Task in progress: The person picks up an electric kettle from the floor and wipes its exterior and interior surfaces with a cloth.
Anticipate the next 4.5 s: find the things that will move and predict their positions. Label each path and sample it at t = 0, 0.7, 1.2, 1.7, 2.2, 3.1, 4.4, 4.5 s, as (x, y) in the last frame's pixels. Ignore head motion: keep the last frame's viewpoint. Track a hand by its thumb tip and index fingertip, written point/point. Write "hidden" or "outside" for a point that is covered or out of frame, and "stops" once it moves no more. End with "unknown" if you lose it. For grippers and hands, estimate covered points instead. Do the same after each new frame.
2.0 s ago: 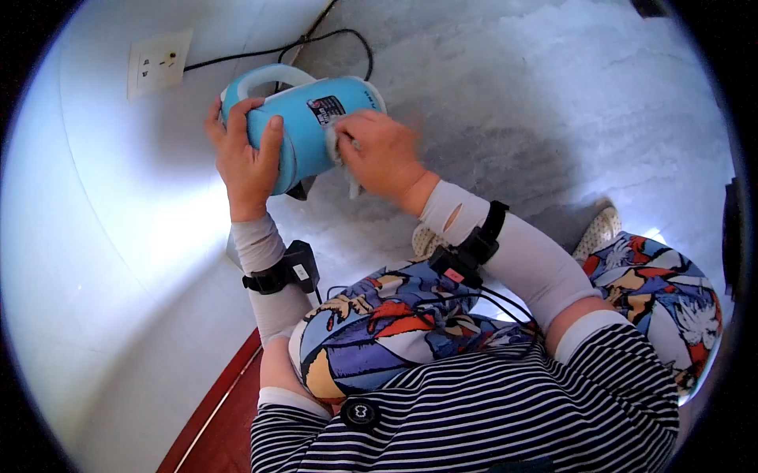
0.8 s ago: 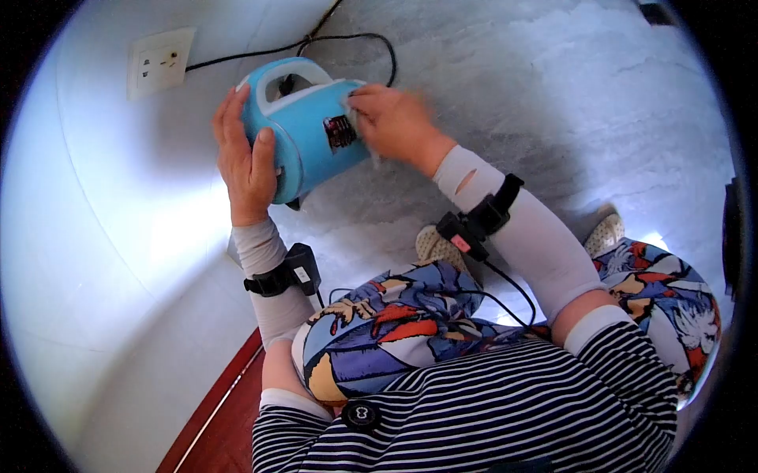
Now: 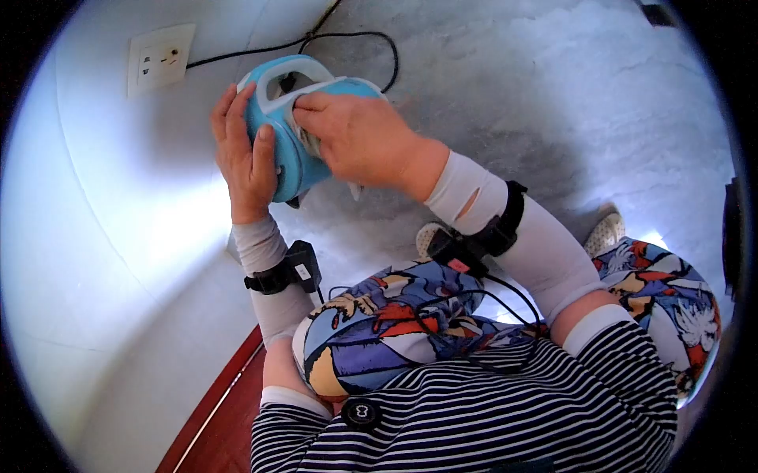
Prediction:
gray cleaning cloth: (306, 137) (290, 129) (385, 113) (320, 136) (347, 120) (378, 120) (392, 154) (386, 145)
right hand: (326, 135)/(299, 118) (310, 140)/(294, 123) (371, 87)/(355, 81) (323, 120)/(298, 110) (359, 117)/(338, 97) (380, 114)/(367, 95) (392, 134)/(384, 124) (388, 126)/(380, 115)

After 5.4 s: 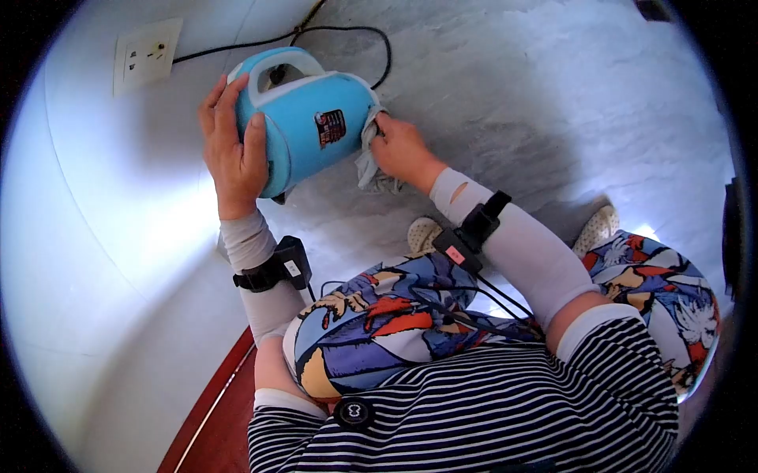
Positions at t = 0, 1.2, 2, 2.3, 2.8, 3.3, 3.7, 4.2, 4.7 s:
blue electric kettle: (300, 122) (292, 123) (292, 122) (293, 120) (294, 121) (295, 121) (289, 123) (285, 124) (278, 129)
gray cleaning cloth: (372, 163) (369, 135) (351, 157) (369, 129) (363, 153) (367, 162) (347, 126) (348, 128) (268, 108)
left hand: (258, 115)/(245, 77) (252, 114)/(238, 79) (247, 113)/(234, 80) (246, 110)/(232, 76) (244, 112)/(231, 80) (244, 111)/(230, 77) (242, 111)/(229, 80) (239, 111)/(225, 84) (236, 112)/(223, 84)
right hand: (381, 139)/(375, 124) (374, 109)/(367, 96) (361, 157)/(356, 129) (371, 104)/(363, 87) (373, 134)/(369, 113) (373, 145)/(370, 131) (352, 126)/(349, 103) (349, 140)/(345, 108) (293, 145)/(276, 105)

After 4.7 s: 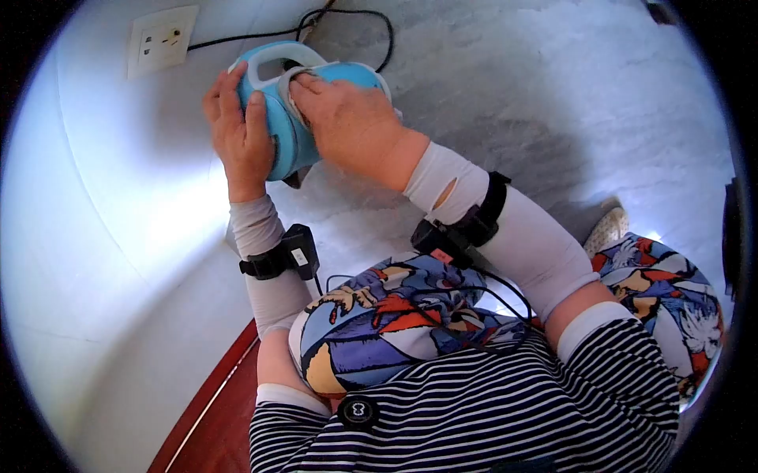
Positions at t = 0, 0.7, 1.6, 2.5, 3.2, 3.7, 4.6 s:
blue electric kettle: (298, 114) (294, 112) (312, 107) (328, 120) (327, 123) stops
gray cleaning cloth: (289, 92) (285, 90) (377, 116) (385, 117) (359, 109) (368, 99) (401, 134)
left hand: (256, 95)/(244, 66) (216, 122)/(245, 63) (274, 79)/(256, 63) (328, 77)/(310, 67) (334, 82)/(319, 67) stops
right hand: (313, 130)/(297, 90) (313, 119)/(293, 94) (382, 101)/(376, 95) (388, 129)/(378, 113) (373, 119)/(359, 99) (366, 83)/(374, 72) (381, 92)/(384, 93)

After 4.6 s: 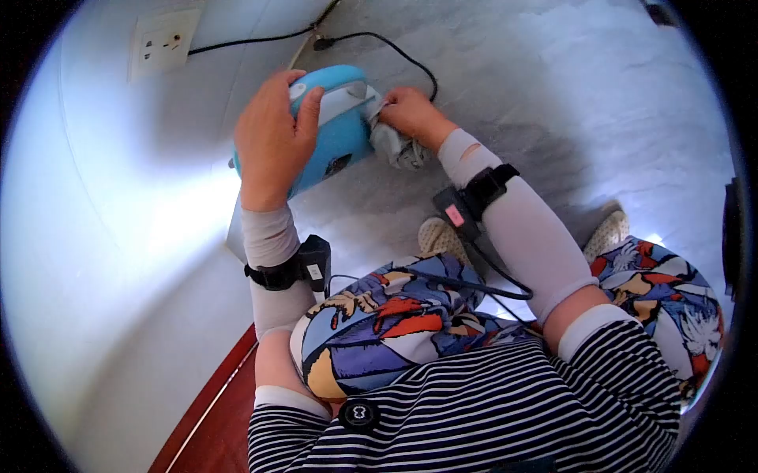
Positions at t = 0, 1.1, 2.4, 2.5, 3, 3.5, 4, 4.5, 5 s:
gray cleaning cloth: (394, 142) (371, 113) (361, 107) (344, 106) (344, 107) (351, 107) (345, 100) (294, 101) (306, 130)
left hand: (321, 89)/(305, 76) (309, 83)/(295, 74) (278, 80)/(287, 56) (276, 83)/(284, 56) (273, 103)/(276, 48) (269, 111)/(266, 47) (214, 127)/(234, 46) (202, 139)/(217, 53) (209, 136)/(224, 57)
right hand: (374, 101)/(378, 102) (360, 87)/(374, 79) (353, 72)/(343, 57) (346, 80)/(336, 65) (347, 80)/(339, 71) (353, 82)/(346, 72) (334, 74)/(331, 68) (302, 93)/(297, 86) (312, 141)/(307, 132)

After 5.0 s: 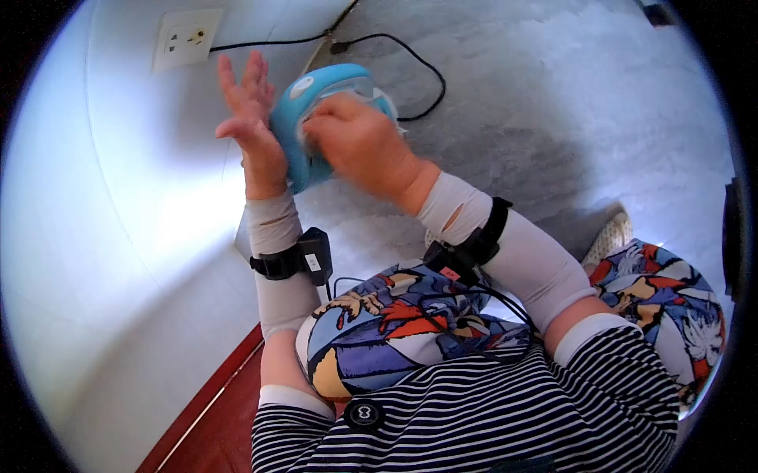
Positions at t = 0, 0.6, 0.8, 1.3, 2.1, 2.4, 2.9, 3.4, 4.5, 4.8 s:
blue electric kettle: (315, 128) (330, 131) (329, 131) (327, 131) (323, 133) (326, 136) (326, 135) hidden (323, 149) (317, 151)
gray cleaning cloth: (308, 134) (393, 131) (394, 120) (391, 127) (394, 143) (392, 165) (381, 144) (384, 142) (398, 191) (402, 170)
left hand: (208, 142)/(223, 59) (333, 93)/(304, 77) (332, 93)/(301, 77) (327, 93)/(297, 75) (327, 95)/(299, 75) (328, 98)/(300, 80) (327, 100)/(299, 81) unknown
right hand: (315, 145)/(309, 136) (395, 93)/(393, 93) (368, 84)/(364, 80) (374, 90)/(364, 82) (383, 114)/(377, 105) (388, 140)/(382, 129) (383, 137)/(375, 121) (384, 138)/(379, 125) (389, 156)/(383, 148) (383, 141)/(373, 134)

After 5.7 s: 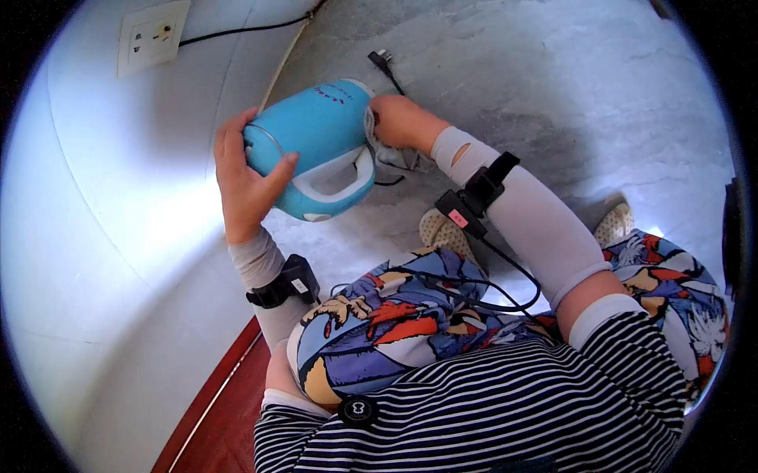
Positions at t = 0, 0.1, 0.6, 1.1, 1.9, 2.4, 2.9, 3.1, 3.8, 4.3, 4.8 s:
gray cleaning cloth: (388, 149) (392, 156) (320, 157) (369, 132) (369, 140) (373, 139) (353, 177) (373, 175) (386, 173) (335, 211) (337, 176)
left hand: (293, 156)/(254, 114) (292, 154)/(254, 112) (289, 146)/(252, 108) (288, 143)/(255, 108) (286, 141)/(253, 110) (288, 137)/(256, 109) (289, 128)/(260, 102) (287, 129)/(259, 102) (288, 132)/(261, 106) (284, 128)/(260, 108) (285, 125)/(263, 108)
right hand: (376, 123)/(374, 119) (380, 129)/(378, 127) (333, 149)/(331, 142) (375, 127)/(374, 122) (370, 127)/(370, 123) (366, 127)/(364, 121) (365, 172)/(360, 173) (370, 167)/(362, 166) (388, 173)/(383, 172) (302, 185)/(299, 168) (332, 176)/(335, 163)

